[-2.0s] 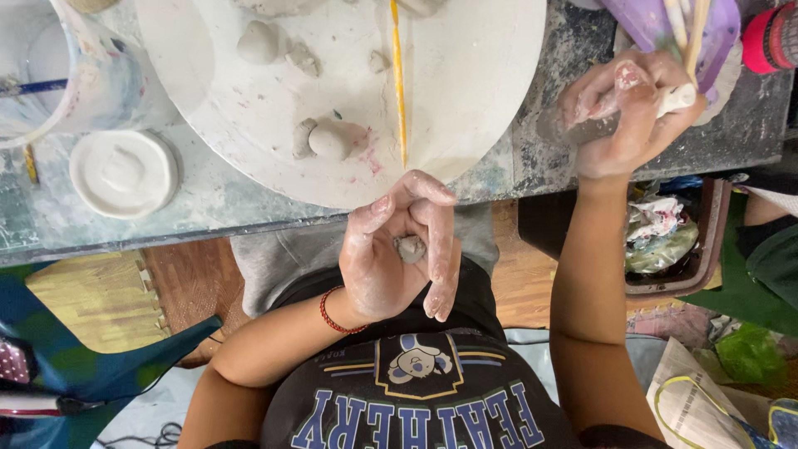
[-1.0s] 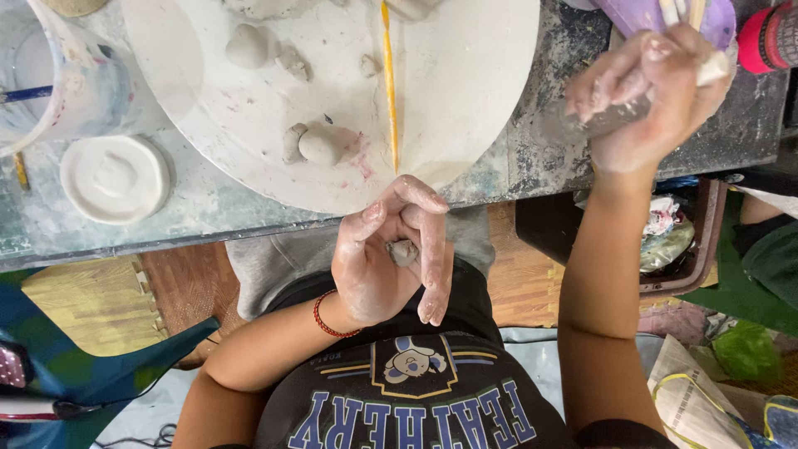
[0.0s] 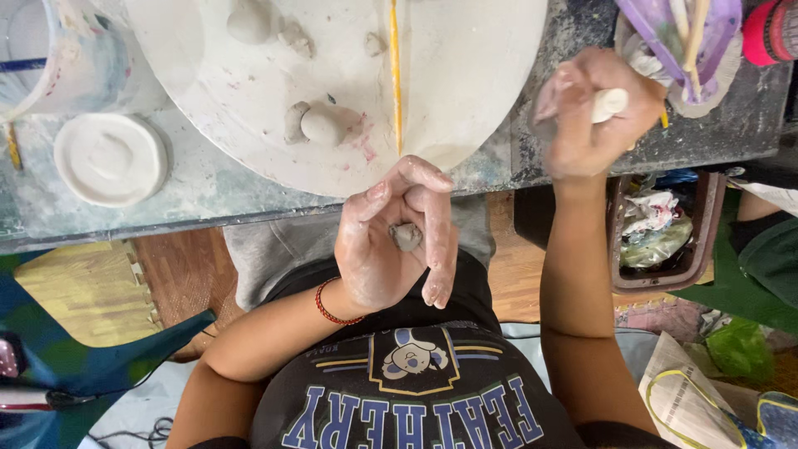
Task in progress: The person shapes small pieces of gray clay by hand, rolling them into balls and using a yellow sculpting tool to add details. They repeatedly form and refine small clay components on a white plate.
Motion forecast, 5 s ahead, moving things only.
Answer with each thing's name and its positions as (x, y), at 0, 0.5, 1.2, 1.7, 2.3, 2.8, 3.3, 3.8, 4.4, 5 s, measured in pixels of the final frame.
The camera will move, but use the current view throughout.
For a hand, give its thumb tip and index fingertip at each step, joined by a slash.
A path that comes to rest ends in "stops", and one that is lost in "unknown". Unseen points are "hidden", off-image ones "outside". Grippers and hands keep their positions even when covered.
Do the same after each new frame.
clear spray bottle with white nozzle: (579, 114) (635, 110) (594, 109) (582, 109) (640, 119) (629, 113) (659, 115) (636, 117) (639, 128) (629, 117)
left hand: (374, 180)/(444, 191) (375, 183)/(446, 194) (370, 184)/(442, 200) (375, 184)/(446, 194) (365, 188)/(434, 200) (366, 184)/(438, 195) (365, 191)/(432, 202) (369, 190)/(438, 202) (367, 192)/(434, 204) (363, 189)/(430, 202)
right hand: (581, 73)/(570, 95) (681, 69)/(674, 46) (616, 60)/(602, 81) (592, 67)/(582, 66) (686, 89)/(686, 65) (665, 71)/(658, 54) (708, 79)/(700, 58) (675, 81)/(672, 66) (674, 96)/(676, 72) (673, 78)/(659, 57)

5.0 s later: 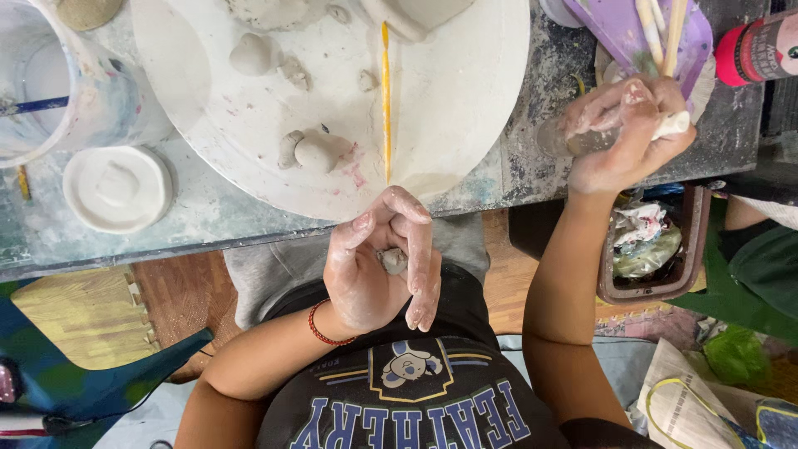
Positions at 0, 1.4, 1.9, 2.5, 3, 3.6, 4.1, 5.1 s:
clear spray bottle with white nozzle: (608, 135) (631, 134) (625, 136) (596, 134) (603, 144) (596, 143) (597, 146) (580, 146)
left hand: (360, 210)/(423, 221) (364, 210)/(426, 219) (367, 211)/(428, 222) (365, 210)/(427, 221) (367, 211)/(430, 224) (365, 211)/(429, 220) (366, 211)/(428, 223) (361, 189)/(435, 203)
right hand: (647, 100)/(633, 81) (660, 98)/(648, 90) (660, 94)/(634, 99) (634, 103)/(614, 109) (635, 112)/(644, 90) (617, 111)/(632, 96) (626, 119)/(636, 105) (593, 113)/(576, 128)

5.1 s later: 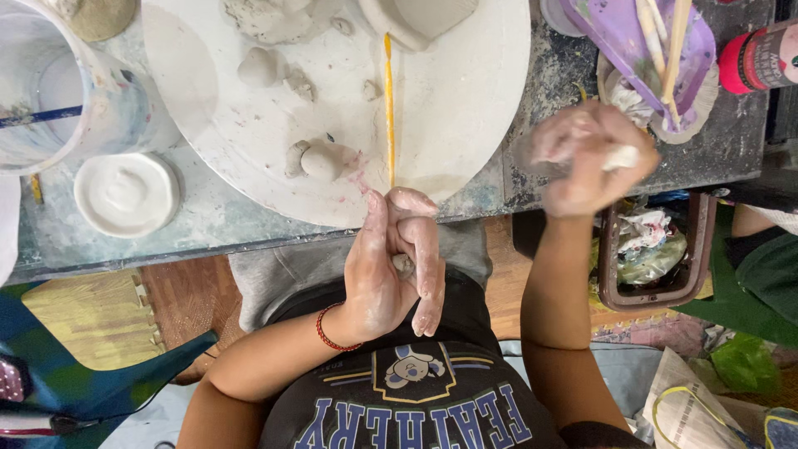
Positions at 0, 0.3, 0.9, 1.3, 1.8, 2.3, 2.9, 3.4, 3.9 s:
clear spray bottle with white nozzle: (577, 156) (573, 163) (606, 156) (585, 147) (599, 147) (628, 159) stops
left hand: (363, 197)/(434, 210) (364, 200)/(429, 208) (375, 201)/(427, 206) (374, 198)/(424, 201) (388, 206)/(435, 207) (526, 266)/(550, 201) (550, 234)/(559, 141) (544, 240)/(553, 161) (528, 194)/(529, 174)
right hand: (589, 124)/(573, 139) (581, 131)/(580, 122) (630, 131)/(634, 115) (608, 116)/(599, 116) (627, 118)/(606, 119) (712, 111)/(688, 150) (716, 130)/(680, 159) (730, 139)/(685, 161) (734, 156)/(676, 167)

